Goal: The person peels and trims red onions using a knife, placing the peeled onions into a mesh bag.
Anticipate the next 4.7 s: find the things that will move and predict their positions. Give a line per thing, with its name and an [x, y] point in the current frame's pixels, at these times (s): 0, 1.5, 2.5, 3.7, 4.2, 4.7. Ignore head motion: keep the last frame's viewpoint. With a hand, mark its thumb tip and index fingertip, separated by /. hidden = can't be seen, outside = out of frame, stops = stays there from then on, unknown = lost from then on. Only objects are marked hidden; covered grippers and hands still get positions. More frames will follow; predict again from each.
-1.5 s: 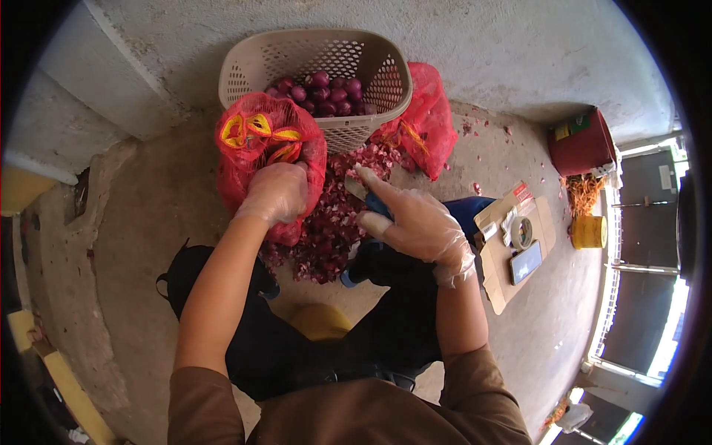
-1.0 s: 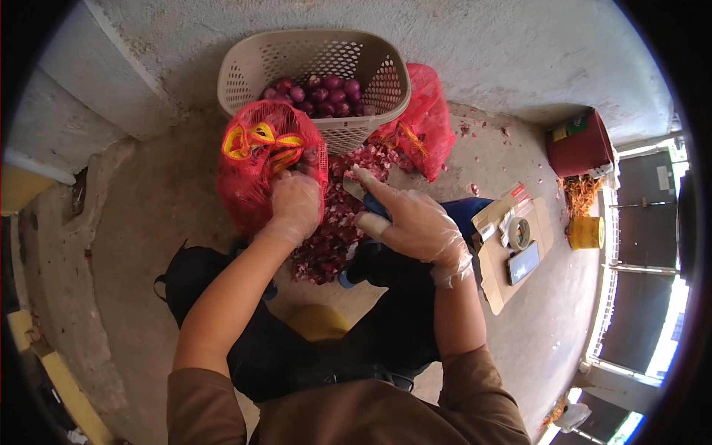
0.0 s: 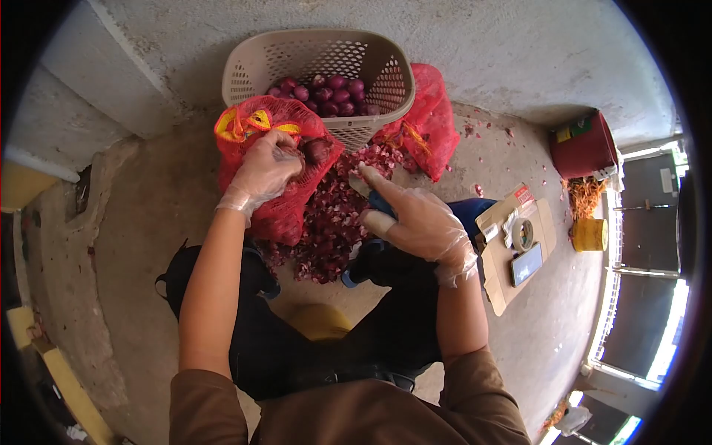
blue-handled knife: [370, 195] [355, 191] [352, 186] [371, 174] [362, 191] [357, 174]
red onion: [316, 150] [323, 169] [321, 167] [334, 177] [324, 177] [320, 170]
red mesh bag with yellow drawstring: [276, 167] [252, 155] stops
left hand: [294, 165]/[292, 149] [317, 176]/[333, 131] [316, 182]/[329, 132] [327, 162]/[339, 150] [291, 141]/[331, 130] [343, 185]/[325, 134]
right hand: [369, 219]/[372, 167] [336, 211]/[352, 155] [347, 202]/[354, 153] [367, 182]/[353, 146] [361, 207]/[365, 129] [347, 194]/[347, 155]

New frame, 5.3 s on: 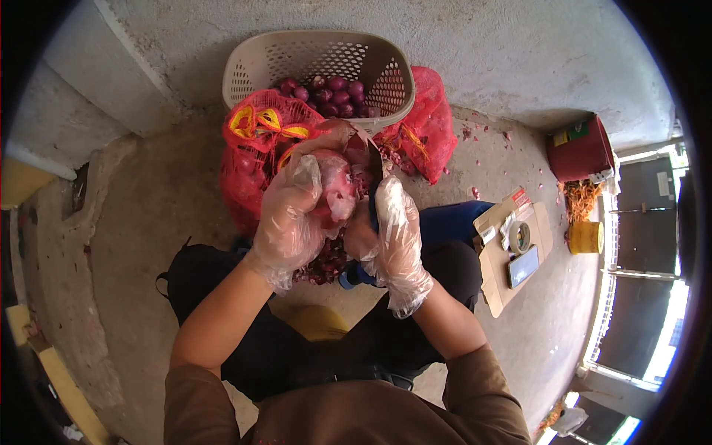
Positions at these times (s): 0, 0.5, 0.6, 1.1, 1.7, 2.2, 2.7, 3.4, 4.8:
blue-handled knife: [375, 184] [378, 173] [397, 171] [391, 171] [383, 185] [392, 172] [350, 192] [375, 191] [350, 191]
red onion: [332, 186] [329, 179] [325, 180] [314, 170] [311, 163] [313, 162] [314, 174] [314, 172] [320, 176]
left hand: [318, 186]/[336, 138] [333, 174]/[340, 145] [310, 160]/[346, 137] [260, 138]/[317, 128] [327, 171]/[327, 126] [289, 137]/[326, 133] [288, 154]/[326, 127] [297, 144]/[329, 132] [308, 163]/[334, 129]
right hand: [379, 185]/[360, 202] [386, 182]/[362, 186] [412, 167]/[384, 196] [379, 179]/[407, 134] [367, 201]/[391, 126] [382, 190]/[397, 143] [359, 204]/[350, 155] [368, 207]/[396, 140] [348, 213]/[352, 155]

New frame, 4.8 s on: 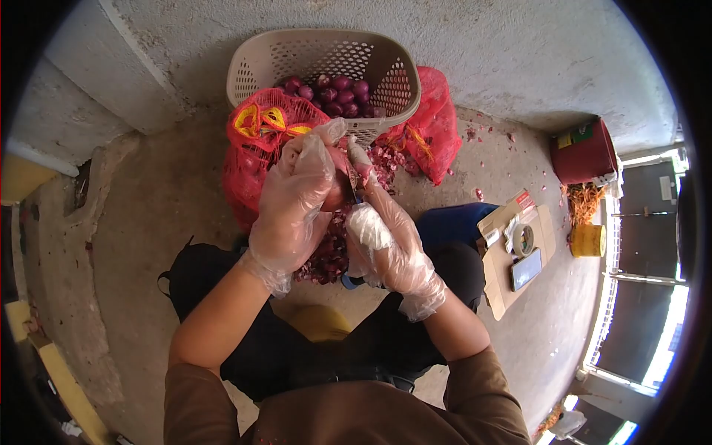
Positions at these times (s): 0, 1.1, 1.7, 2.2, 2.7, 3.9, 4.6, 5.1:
blue-handled knife: [357, 194] [346, 187] [401, 160] [386, 173] [381, 183] [361, 181] stops
red onion: [327, 178] [322, 187] [329, 179] [324, 167] [323, 157] stops
left hand: [315, 165]/[341, 130] [300, 134]/[348, 142] [304, 140]/[344, 143] [290, 131]/[333, 113] [283, 130]/[328, 109] [317, 153]/[322, 111] [333, 178]/[321, 117] [332, 173]/[320, 115]
right hand: [355, 216]/[359, 157] [341, 208]/[347, 150] [388, 183]/[388, 146] [376, 182]/[390, 144] [372, 199]/[384, 139] [351, 205]/[359, 147] [356, 214]/[359, 153] [351, 210]/[350, 199]

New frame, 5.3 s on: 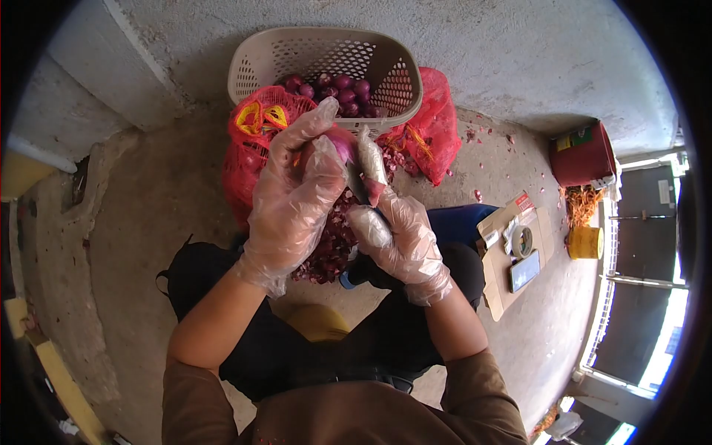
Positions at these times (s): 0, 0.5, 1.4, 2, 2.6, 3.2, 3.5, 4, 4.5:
blue-handled knife: [360, 191] [357, 186] [383, 178] [373, 194] [401, 169] [368, 193] [374, 195] [371, 188] [393, 173]
red onion: [328, 151] [325, 149] [336, 157] [335, 156] [339, 166] [336, 157] [335, 156] [334, 158] [329, 155]
left hand: [338, 173]/[328, 116] [332, 163]/[320, 113] [336, 175]/[322, 115] [336, 181]/[327, 117] [333, 188]/[320, 118] [341, 182]/[335, 115] [351, 190]/[330, 113] [342, 189]/[332, 113] [331, 168]/[318, 110]
right hand: [354, 209]/[352, 195] [350, 210]/[355, 213] [387, 196]/[365, 154] [369, 222]/[369, 167] [386, 191]/[387, 136] [361, 219]/[358, 190] [365, 222]/[367, 160] [367, 214]/[368, 146] [379, 197]/[388, 133]

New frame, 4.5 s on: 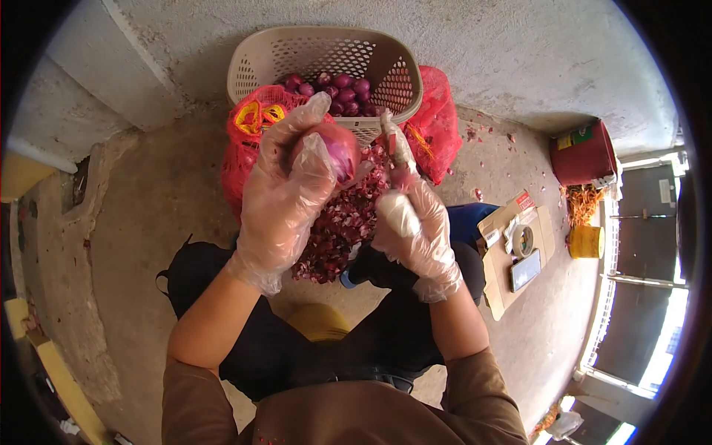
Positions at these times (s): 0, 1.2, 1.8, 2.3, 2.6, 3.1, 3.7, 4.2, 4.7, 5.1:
blue-handled knife: [392, 172] [364, 190] [371, 186] [391, 175] [390, 196] [372, 190] [365, 191] [409, 160] [384, 210] [374, 196]
red onion: [327, 155] [324, 157] [329, 157] [342, 169] [335, 161] [333, 165] [327, 162] [340, 173] [330, 170] [330, 179]
left hand: [328, 167]/[316, 109] [341, 187]/[310, 123] [327, 175]/[311, 122] [318, 159]/[326, 117] [309, 158]/[328, 116] [321, 162]/[325, 121] [327, 166]/[321, 116] [333, 179]/[332, 119] [344, 198]/[332, 122] [355, 208]/[336, 133]
right hand: [377, 196]/[387, 132] [357, 218]/[363, 145] [365, 203]/[369, 137] [385, 185]/[388, 127] [382, 201]/[401, 123] [362, 220]/[364, 144] [361, 216]/[357, 148] [394, 176]/[399, 122] [379, 227]/[387, 133] [369, 214]/[366, 153]

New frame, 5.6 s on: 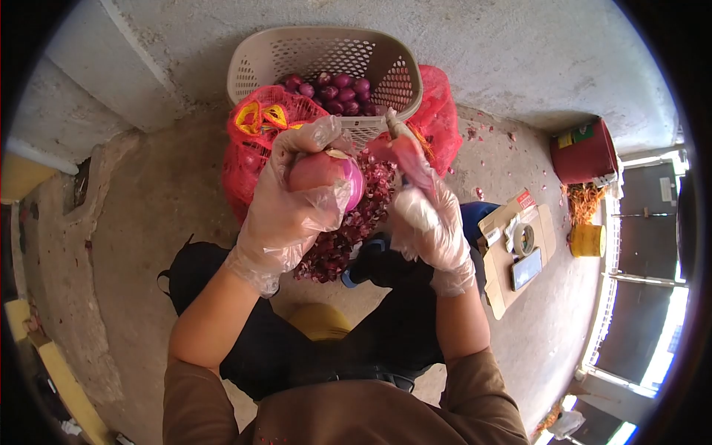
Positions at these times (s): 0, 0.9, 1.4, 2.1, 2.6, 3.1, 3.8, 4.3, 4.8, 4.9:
blue-handled knife: [402, 184] [381, 198] [385, 196] [382, 199] [383, 203] [364, 207] [361, 208] [375, 207] stops
red onion: [327, 181] [325, 179] [326, 179] [327, 180] [328, 158] [332, 161] [328, 160] [318, 165] [322, 174] [321, 174]
left hand: [345, 211]/[321, 127] [360, 206]/[338, 157] [355, 205]/[336, 158] [355, 203]/[336, 161] [282, 144]/[315, 107] [286, 144]/[329, 119] [285, 142]/[332, 108] [338, 187]/[300, 109] [340, 195]/[324, 137] [344, 195]/[322, 138]
right hand: [396, 201]/[379, 139] [385, 224]/[364, 159] [385, 219]/[366, 158] [384, 222]/[365, 172] [373, 223]/[375, 141] [348, 232]/[376, 138] [346, 234]/[363, 147] [365, 232]/[369, 147] [366, 228]/[366, 147] [366, 228]/[362, 150]

